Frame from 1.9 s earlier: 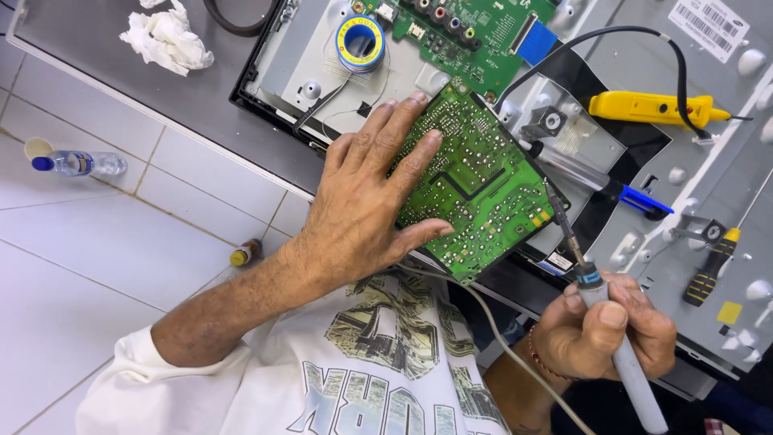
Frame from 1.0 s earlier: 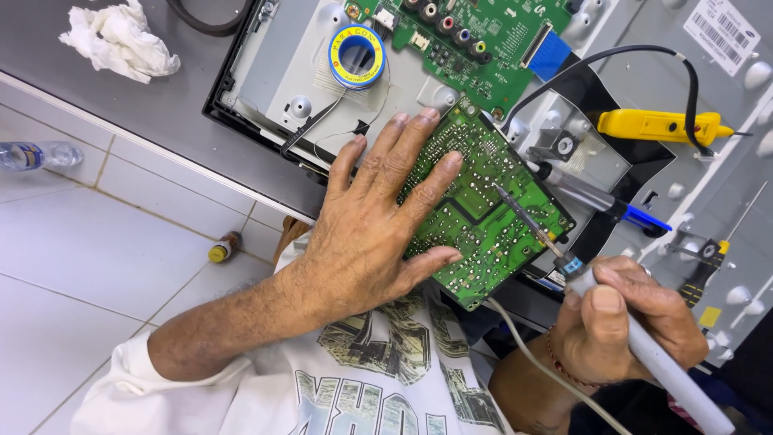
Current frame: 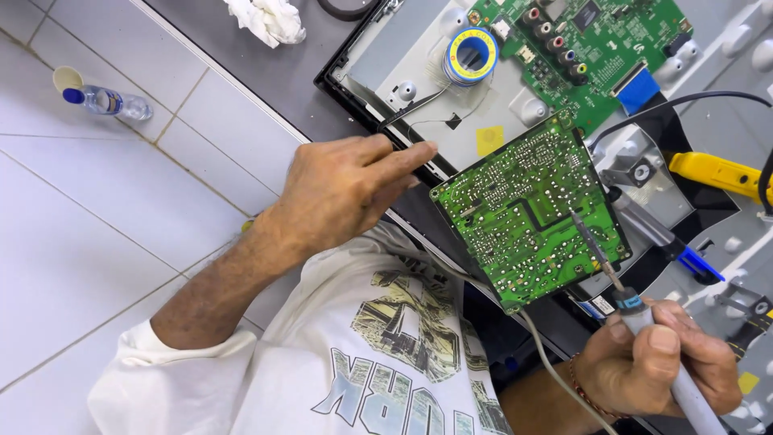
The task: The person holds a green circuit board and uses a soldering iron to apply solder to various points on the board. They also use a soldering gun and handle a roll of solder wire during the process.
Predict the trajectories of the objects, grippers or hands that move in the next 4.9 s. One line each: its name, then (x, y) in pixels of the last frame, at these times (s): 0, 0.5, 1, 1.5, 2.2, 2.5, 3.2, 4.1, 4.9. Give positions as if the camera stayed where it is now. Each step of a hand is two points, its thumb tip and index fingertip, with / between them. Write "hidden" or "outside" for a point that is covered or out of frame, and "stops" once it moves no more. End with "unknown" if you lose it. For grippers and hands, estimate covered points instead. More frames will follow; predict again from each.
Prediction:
grey soldering iron: (639, 320) (641, 332) (650, 330) (647, 313) (645, 312) (642, 305) stops
thin solder wire strand: (432, 122) (468, 163) (508, 152) (522, 139) (519, 140) (518, 138) stops
left hand: (413, 173)/(430, 150) (464, 163)/(472, 151) (537, 197)/(543, 189) (556, 181)/(553, 186) (558, 186)/(553, 187) (559, 182)/(549, 184) (563, 184)/(554, 177) stops
right hand: (670, 334)/(678, 341) (672, 349)/(683, 352) (668, 335)/(672, 337) (658, 313)/(665, 311) (659, 311)/(662, 307) (652, 303)/(657, 303) (648, 299)/(653, 297) (645, 296)/(652, 292) (647, 301)/(652, 299)

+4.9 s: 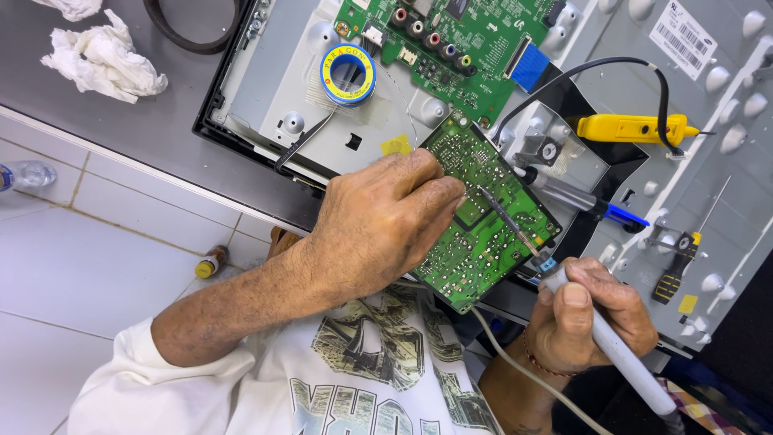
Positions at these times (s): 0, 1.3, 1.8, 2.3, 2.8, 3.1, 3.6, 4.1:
left hand: (457, 196)/(450, 191) (456, 195)/(456, 192) (451, 191)/(456, 193) (449, 192)/(454, 193) (458, 199)/(455, 192) (450, 189)/(444, 177) (440, 184)/(440, 175) (441, 180)/(440, 173)

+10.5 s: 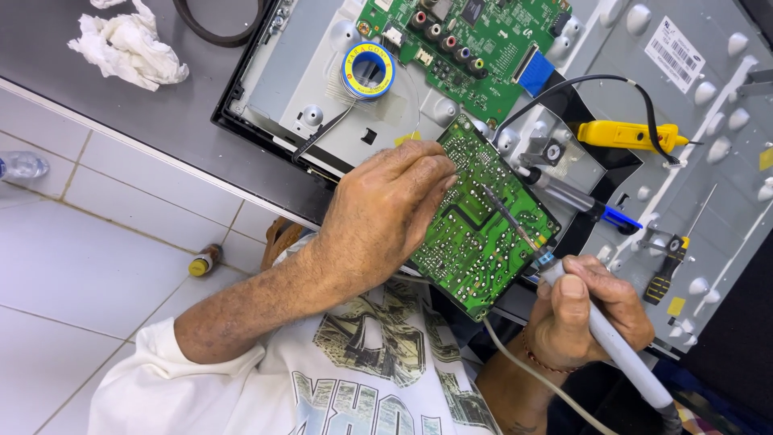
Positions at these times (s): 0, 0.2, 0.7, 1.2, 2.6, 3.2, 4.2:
grey soldering iron: (563, 283) (561, 281) (559, 281) (591, 315) (549, 367) (550, 337) (344, 370)
thin solder wire strand: (418, 127) (417, 126) (417, 126) (416, 127) (429, 164) (411, 125) (373, 156)
left hand: (450, 179)/(451, 173) (449, 178)/(450, 176) (448, 178)/(452, 174) (455, 180)/(452, 174) (427, 206)/(433, 199) (418, 197)/(423, 192) outside/(325, 412)
right hand: (569, 278)/(574, 273) (568, 278)/(574, 271) (566, 276)/(570, 271) (611, 323)/(607, 324) (561, 384)/(561, 368) (561, 355)/(560, 343) (310, 362)/(332, 377)

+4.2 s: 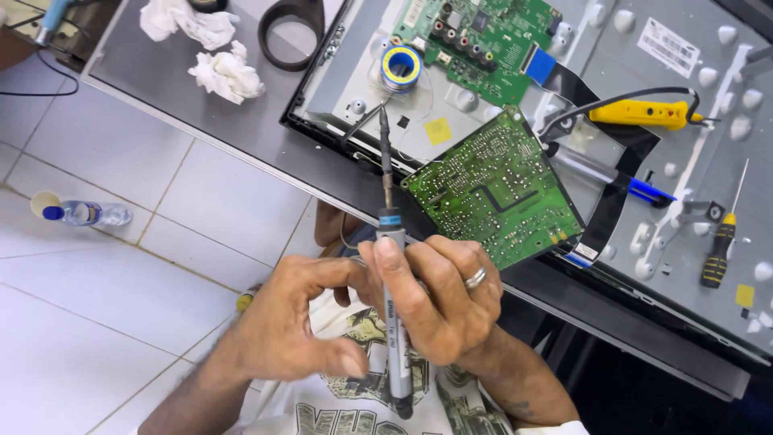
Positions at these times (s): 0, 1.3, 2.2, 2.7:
grey soldering iron: (391, 248) (237, 31) (278, 28) (278, 38)
left hand: (357, 369)/(374, 316) (201, 91)/(234, 66) (269, 90)/(256, 54) (281, 88)/(282, 64)
right hand: (362, 249)/(382, 243) (558, 273)/(573, 264) (490, 260)/(588, 220) (473, 263)/(574, 219)

